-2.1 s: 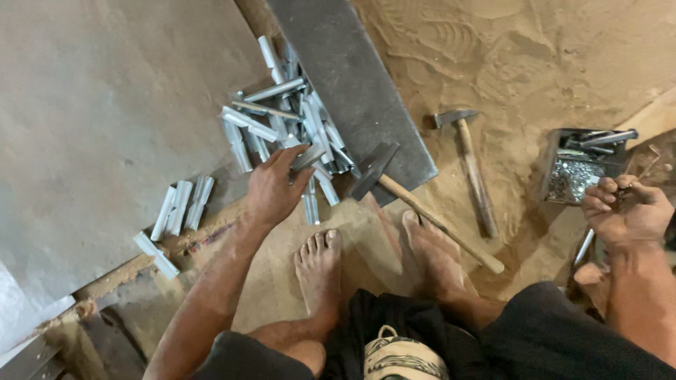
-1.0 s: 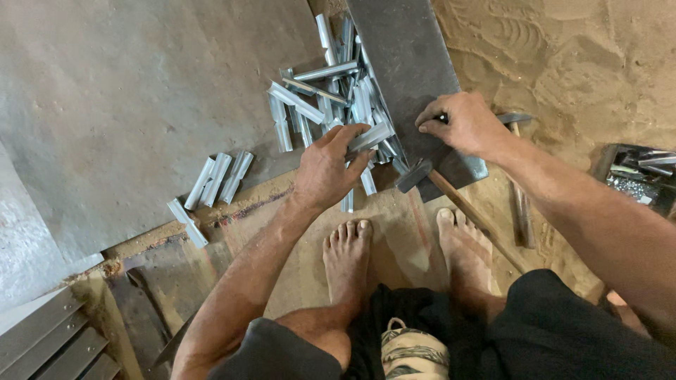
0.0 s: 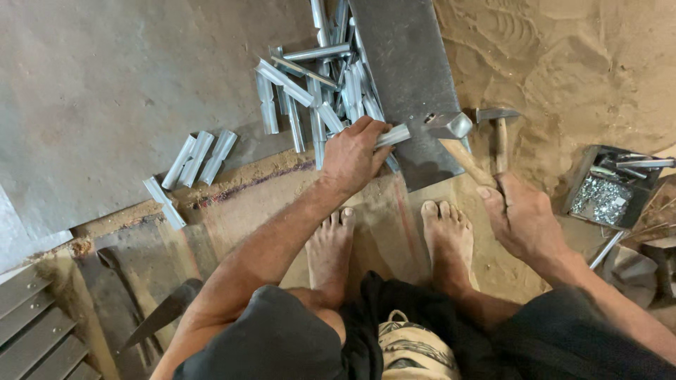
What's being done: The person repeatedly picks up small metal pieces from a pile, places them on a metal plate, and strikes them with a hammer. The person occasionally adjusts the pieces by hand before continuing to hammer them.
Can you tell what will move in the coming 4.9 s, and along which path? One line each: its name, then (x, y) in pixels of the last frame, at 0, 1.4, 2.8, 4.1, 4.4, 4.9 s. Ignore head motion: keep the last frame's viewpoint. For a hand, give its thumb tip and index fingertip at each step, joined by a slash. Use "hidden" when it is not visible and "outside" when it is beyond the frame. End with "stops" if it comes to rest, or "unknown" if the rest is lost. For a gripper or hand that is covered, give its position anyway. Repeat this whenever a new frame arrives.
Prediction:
long wooden-handled hammer: (475, 171) (465, 157) (465, 150) (455, 191) (455, 191) (464, 178)
silver metal hinge: (387, 138) (392, 126) (395, 129) (342, 110) (366, 107) (387, 136)
left hand: (391, 150)/(387, 131) (398, 138)/(395, 115) (399, 141)/(393, 117) (344, 109)/(362, 108) (370, 118)/(369, 98) (391, 148)/(393, 120)
right hand: (484, 194)/(494, 187) (476, 178)/(493, 178) (475, 174)/(484, 174) (412, 121)/(412, 114) (445, 104)/(451, 103) (475, 205)/(489, 205)

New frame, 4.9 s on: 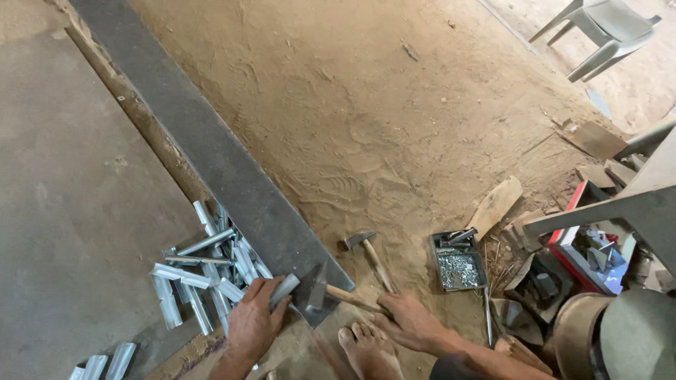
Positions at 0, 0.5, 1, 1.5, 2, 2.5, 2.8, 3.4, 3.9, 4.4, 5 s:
long wooden-handled hammer: (354, 300) (353, 291) (391, 271) (413, 295) (413, 295) (398, 294) (376, 282) (353, 288) (353, 283) (376, 280) (379, 290)
silver metal hinge: (281, 291) (281, 291) (276, 299) (273, 283) (278, 288) (275, 288) (278, 287) (280, 288) (282, 289) (271, 296) (317, 320)
left hand: (287, 299)/(281, 277) (287, 299)/(281, 283) (280, 307)/(275, 283) (278, 292)/(270, 272) (284, 295)/(273, 274) (286, 296)/(279, 277) (289, 296)/(282, 276) (291, 295)/(284, 277) (292, 297)/(284, 280) (278, 303)/(264, 291) (298, 325)/(298, 314)
right hand: (373, 318)/(386, 313) (365, 306)/(376, 299) (390, 282)/(393, 298) (442, 244)/(447, 249) (390, 263)/(382, 262) (388, 296)/(404, 295) (383, 299)/(394, 294) (362, 307)/(369, 295) (367, 301)/(373, 308) (372, 287)/(380, 308) (366, 314)/(360, 272)

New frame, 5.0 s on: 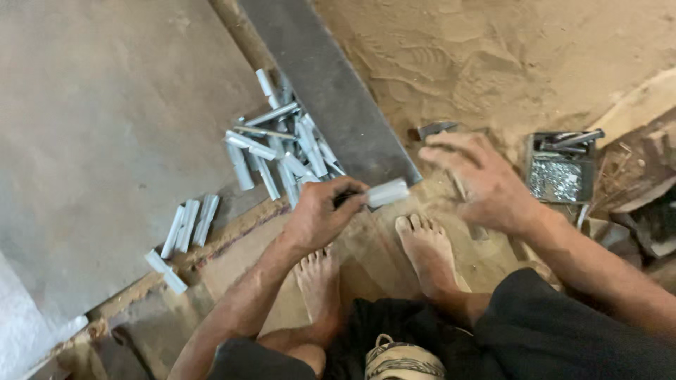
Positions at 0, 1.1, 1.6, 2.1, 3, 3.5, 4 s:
silver metal hinge: (380, 195) (291, 230) (291, 224) (219, 209) (128, 265) stops
silver metal hinge: (301, 171) (301, 171) (301, 171) (294, 173) (274, 204) (295, 205) (260, 234)
left hand: (360, 198)/(361, 188) (305, 226)/(308, 222) (294, 226)/(299, 223) (219, 216)/(211, 212) (273, 225)/(263, 198) (289, 220)/(288, 203) (262, 246)/(251, 226)
right hand: (438, 199)/(439, 151) (321, 232)/(301, 218) (323, 221)/(310, 206) (308, 191)/(309, 171) (303, 207)/(288, 188) (311, 208)/(298, 194) (319, 211)/(313, 184)

